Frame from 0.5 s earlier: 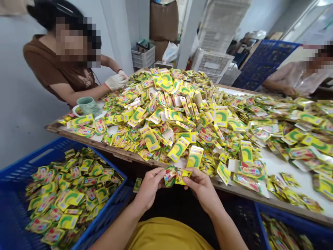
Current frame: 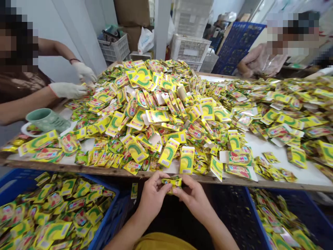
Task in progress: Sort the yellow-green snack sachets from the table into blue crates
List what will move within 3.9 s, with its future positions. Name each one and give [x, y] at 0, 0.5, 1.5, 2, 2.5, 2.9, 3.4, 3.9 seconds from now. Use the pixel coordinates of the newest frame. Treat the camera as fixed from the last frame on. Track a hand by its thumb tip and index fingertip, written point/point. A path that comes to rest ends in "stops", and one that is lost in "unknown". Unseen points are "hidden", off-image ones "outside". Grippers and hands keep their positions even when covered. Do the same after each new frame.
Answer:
bunch of small yellow-green sachets: [171, 183] [222, 172] [207, 167] hidden hidden hidden hidden hidden
yellow-green snack carton with white flap: hidden hidden hidden [189, 183] [175, 217] [176, 221] [178, 226] [174, 239]
left hand: [173, 185]/[173, 182] [191, 169]/[191, 161] [187, 163]/[187, 158] [194, 185]/[186, 180] [172, 192]/[177, 196] [174, 199]/[173, 195] [176, 205]/[174, 204] [175, 229]/[175, 217]
right hand: [173, 188]/[173, 181] [222, 173]/[221, 172] [205, 164]/[202, 162] [195, 173]/[196, 174] [183, 192]/[180, 196] [180, 199]/[173, 198] [182, 206]/[178, 204] [178, 234]/[176, 221]

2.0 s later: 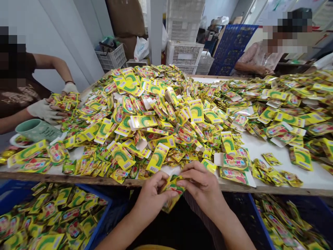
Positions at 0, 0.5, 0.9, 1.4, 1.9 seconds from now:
yellow-green snack carton with white flap: [172, 192] [156, 232] [156, 237] [158, 243] outside
left hand: [178, 194]/[171, 188] [154, 203]/[161, 207] [156, 211]/[157, 206] [158, 218]/[156, 217] [153, 248]/[155, 232]
right hand: [177, 181]/[179, 182] [167, 203]/[165, 207] [161, 211]/[156, 209] [163, 220]/[161, 217] outside/[157, 237]

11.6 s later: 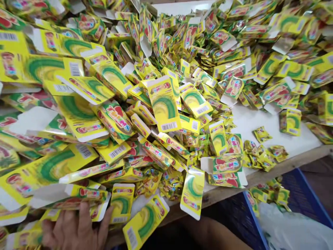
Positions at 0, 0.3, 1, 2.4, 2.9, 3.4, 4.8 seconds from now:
heap of yellow-green snack cartons: [104, 111] [90, 129] [78, 129] stops
yellow-green snack carton with white flap: hidden hidden hidden [140, 226] [157, 206] [161, 222] [153, 227]
bunch of small green sachets: hidden hidden hidden [185, 204] [193, 217] [165, 226] [152, 248]
left hand: [109, 210]/[85, 205] [110, 209]/[80, 219] [154, 234]/[155, 226] [160, 232]/[148, 210] [165, 204]/[150, 194] [167, 210]/[159, 200] [164, 238]/[161, 215]

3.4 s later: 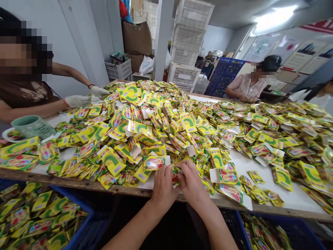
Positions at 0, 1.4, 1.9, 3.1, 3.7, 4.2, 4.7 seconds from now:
yellow-green snack carton with white flap: [174, 177] [169, 177] [167, 182] [168, 180] [170, 182] [172, 181] [174, 181]
left hand: [177, 179]/[175, 169] [175, 182]/[175, 174] [173, 178]/[171, 179] [174, 186]/[175, 179] [170, 180]/[172, 175] [174, 180]/[175, 177] [173, 175]/[174, 170]
right hand: [182, 175]/[175, 167] [178, 170]/[175, 171] [181, 173]/[178, 169] [167, 184]/[168, 186] [177, 184]/[176, 179] [174, 181]/[173, 175] [176, 176]/[175, 173]

